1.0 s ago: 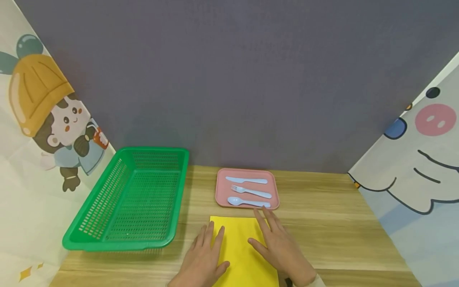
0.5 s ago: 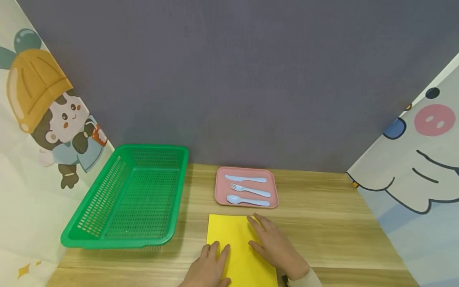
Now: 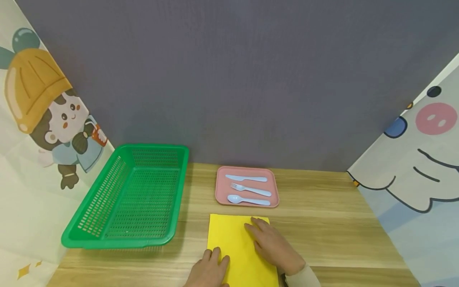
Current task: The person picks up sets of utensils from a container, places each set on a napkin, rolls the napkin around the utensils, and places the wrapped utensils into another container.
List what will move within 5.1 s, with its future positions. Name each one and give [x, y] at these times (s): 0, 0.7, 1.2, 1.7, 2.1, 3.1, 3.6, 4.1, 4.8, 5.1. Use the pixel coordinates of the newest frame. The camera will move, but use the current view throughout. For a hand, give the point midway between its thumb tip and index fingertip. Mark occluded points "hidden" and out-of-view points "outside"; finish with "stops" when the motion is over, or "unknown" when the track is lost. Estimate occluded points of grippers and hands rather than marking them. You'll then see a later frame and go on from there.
left hand: [229, 277] [228, 276] [227, 275] [223, 267] [224, 265] [223, 263] [223, 263] [223, 263] [220, 249] [219, 238]
right hand: [252, 235] [253, 238] [257, 246] [258, 254] [258, 260] [257, 261] [257, 261] [258, 261] [263, 245] [264, 238]

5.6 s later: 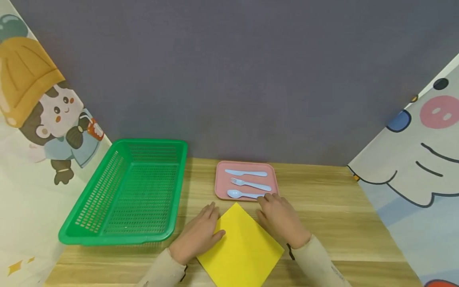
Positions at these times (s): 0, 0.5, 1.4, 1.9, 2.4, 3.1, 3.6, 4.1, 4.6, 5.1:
light blue plastic spoon: [247, 195] [247, 195] [245, 194] [246, 195] [246, 194] [246, 206] [246, 206] [245, 209] [235, 222] [232, 226]
left hand: [223, 225] [228, 214] [227, 210] [227, 211] [226, 211] [228, 223] [226, 229] [222, 235] [218, 248] [216, 254]
right hand: [261, 210] [253, 198] [247, 197] [248, 199] [250, 197] [252, 197] [249, 208] [247, 212] [238, 226] [234, 230]

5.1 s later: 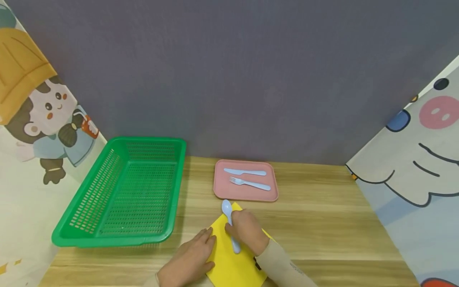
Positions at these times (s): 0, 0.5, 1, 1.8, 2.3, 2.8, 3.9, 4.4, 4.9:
light blue plastic fork: [250, 184] [250, 184] [250, 184] [250, 184] [250, 184] [250, 184] [245, 184] [246, 187] [245, 206]
left hand: [215, 255] [214, 255] [214, 256] [214, 256] [219, 242] [226, 214] [220, 203] [220, 226] [213, 247]
right hand: [233, 230] [230, 226] [229, 225] [231, 224] [242, 218] [254, 196] [248, 187] [250, 190] [248, 210]

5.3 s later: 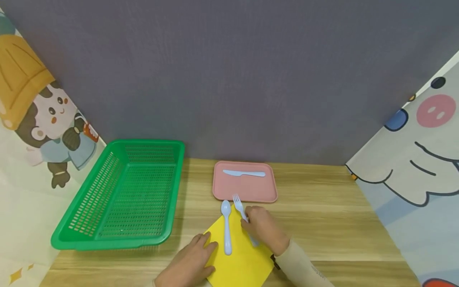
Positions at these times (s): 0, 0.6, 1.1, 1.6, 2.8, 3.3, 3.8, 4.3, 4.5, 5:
light blue plastic fork: [245, 219] [240, 229] stops
light blue plastic knife: [244, 173] [244, 173] [244, 173] [244, 173] [244, 173] [244, 173] [246, 174] [246, 174] [246, 174] [252, 179]
left hand: [216, 261] [217, 266] [217, 265] [217, 266] [224, 211] [225, 204] [223, 207] [223, 207] [223, 206] [222, 219]
right hand: [247, 223] [242, 231] [240, 230] [239, 229] [258, 187] [252, 173] [250, 177] [251, 176] [253, 176] [256, 185]

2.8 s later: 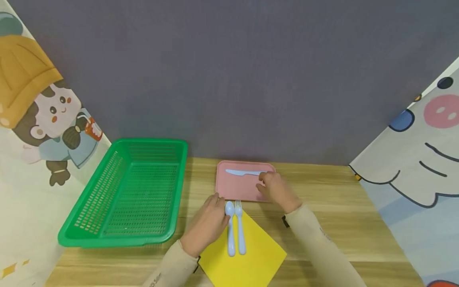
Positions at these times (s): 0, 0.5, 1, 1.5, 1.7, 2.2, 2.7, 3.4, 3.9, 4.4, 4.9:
light blue plastic knife: [246, 173] [246, 173] [248, 174] [248, 174] [248, 174] [254, 179] [258, 202] [253, 225] [250, 231] stops
left hand: [227, 210] [228, 203] [226, 207] [226, 206] [226, 205] [224, 219] [218, 244] [220, 259] stops
right hand: [261, 187] [255, 173] [253, 177] [254, 176] [256, 176] [259, 184] [262, 208] [257, 233] [254, 236] stops

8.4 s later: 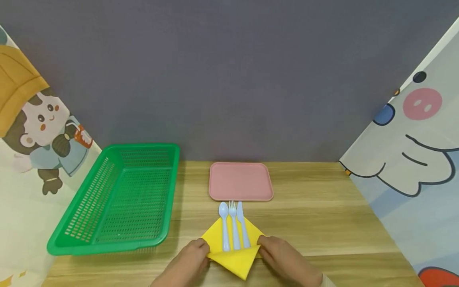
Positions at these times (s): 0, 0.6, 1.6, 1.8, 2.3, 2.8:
left hand: [210, 262] [206, 259] [213, 253] [219, 254] [219, 255] [222, 249]
right hand: [261, 253] [260, 247] [258, 245] [258, 244] [253, 243] [250, 248]

